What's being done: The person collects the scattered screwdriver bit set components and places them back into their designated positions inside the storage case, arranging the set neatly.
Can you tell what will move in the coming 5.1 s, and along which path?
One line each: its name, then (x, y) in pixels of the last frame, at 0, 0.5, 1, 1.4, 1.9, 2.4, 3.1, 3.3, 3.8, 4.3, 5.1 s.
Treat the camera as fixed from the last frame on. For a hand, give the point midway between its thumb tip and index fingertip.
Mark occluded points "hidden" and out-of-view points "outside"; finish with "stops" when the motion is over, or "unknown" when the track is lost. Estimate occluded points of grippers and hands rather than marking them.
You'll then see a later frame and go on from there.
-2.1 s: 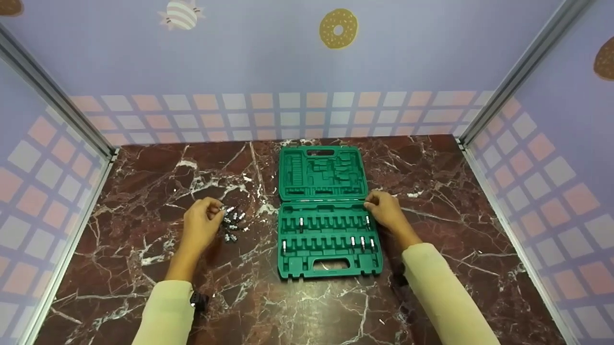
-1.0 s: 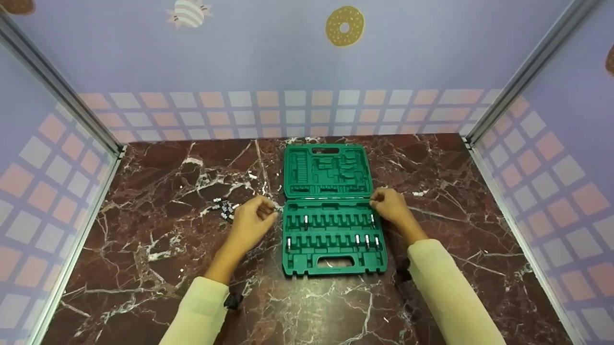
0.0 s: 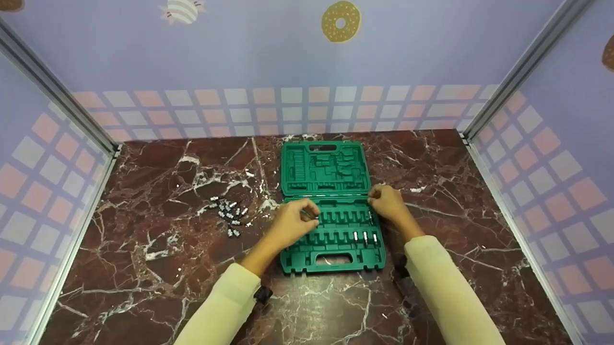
small chrome bit socket: (316, 218) (331, 224) (344, 233) stops
left hand: (316, 214) (330, 221) (342, 230) (346, 234) (346, 230) (346, 228) (346, 227) (346, 227) (340, 223) (322, 215) (269, 205)

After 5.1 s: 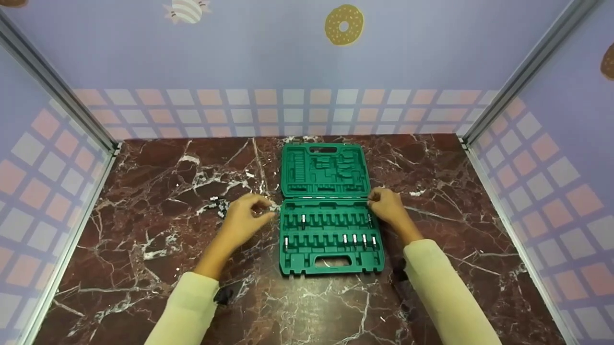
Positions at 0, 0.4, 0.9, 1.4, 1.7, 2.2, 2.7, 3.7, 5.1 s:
small chrome bit socket: (211, 206) (211, 206) (211, 206) (209, 207) (208, 206) (209, 206) (210, 204) (232, 204) (301, 210)
left hand: (269, 206) (244, 203) (219, 202) (208, 202) (209, 202) (210, 201) (209, 201) (231, 199) (300, 207)

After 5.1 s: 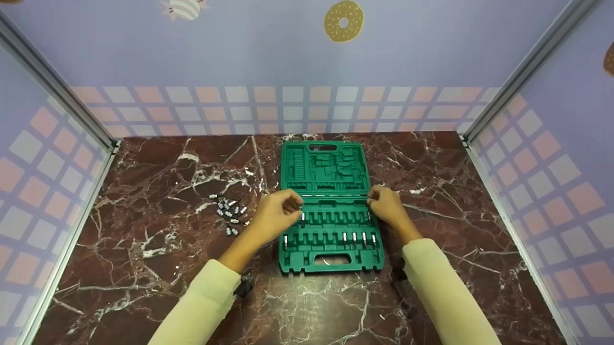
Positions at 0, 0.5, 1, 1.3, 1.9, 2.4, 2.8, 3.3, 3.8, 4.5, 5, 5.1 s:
small chrome bit socket: (300, 208) (322, 219) (331, 230) (334, 233) (335, 237) stops
left hand: (299, 205) (321, 216) (330, 227) (333, 229) (335, 232) (336, 228) (335, 227) (335, 226) (329, 220) (307, 212) (277, 204) (271, 203)

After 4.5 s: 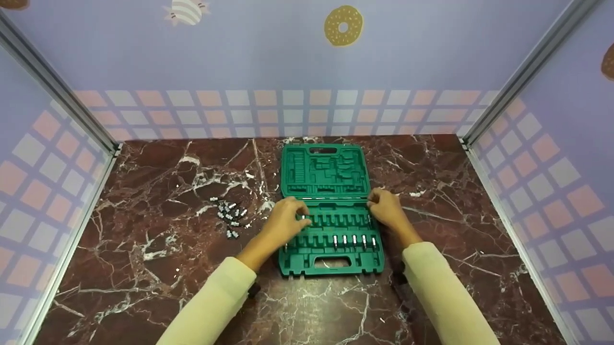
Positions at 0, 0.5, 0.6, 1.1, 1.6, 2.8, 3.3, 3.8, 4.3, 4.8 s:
small chrome bit socket: (214, 198) (214, 198) (214, 198) (214, 198) (214, 198) (213, 198) (213, 197) (216, 197) (228, 199) (245, 204)
left hand: (307, 215) (277, 207) (271, 206) (240, 198) (220, 193) (213, 194) (212, 193) (216, 193) (227, 195) (244, 199)

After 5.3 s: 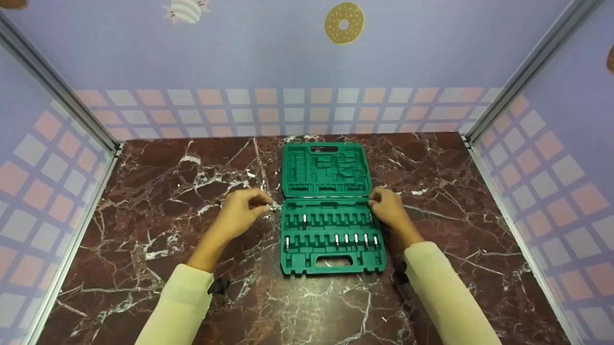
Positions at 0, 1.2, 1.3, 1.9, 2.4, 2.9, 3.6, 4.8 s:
small chrome bit socket: (269, 206) (316, 229) (317, 231) (327, 237) stops
left hand: (268, 202) (315, 225) (318, 227) (326, 233) (328, 234) (328, 230) (327, 228) (301, 217)

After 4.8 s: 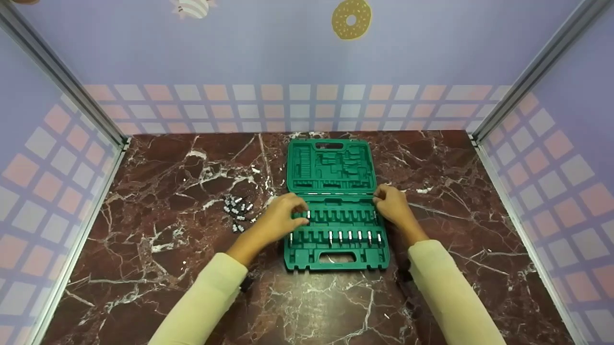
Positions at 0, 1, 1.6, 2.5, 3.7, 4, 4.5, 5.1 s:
small chrome bit socket: (235, 228) (235, 228) (235, 228) (233, 227) (241, 225) (249, 222) (263, 221) (290, 219)
left hand: (305, 213) (249, 218) (237, 223) (232, 224) (240, 222) (247, 219) (262, 218) (288, 218)

